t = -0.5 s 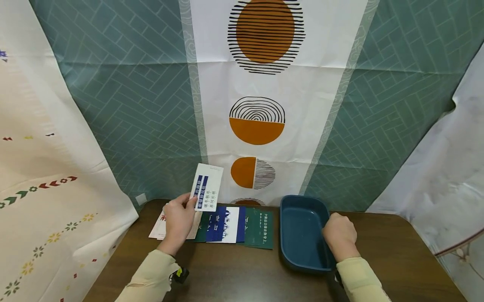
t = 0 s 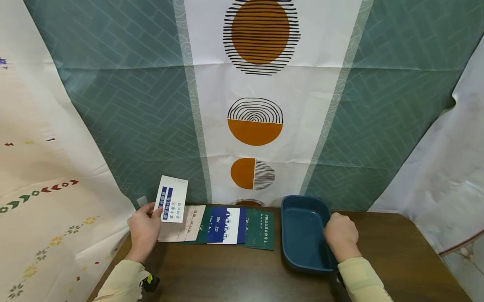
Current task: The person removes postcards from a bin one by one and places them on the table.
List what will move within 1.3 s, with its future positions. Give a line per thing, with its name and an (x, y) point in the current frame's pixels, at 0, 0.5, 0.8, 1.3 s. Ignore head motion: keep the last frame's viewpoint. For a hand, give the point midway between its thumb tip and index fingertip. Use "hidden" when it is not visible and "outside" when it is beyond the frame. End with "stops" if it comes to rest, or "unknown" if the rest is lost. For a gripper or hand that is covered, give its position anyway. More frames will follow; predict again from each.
white postcard with blue stripes: (172, 199) (162, 215) (164, 221) (167, 224)
left hand: (155, 207) (144, 219) (147, 225) (148, 230)

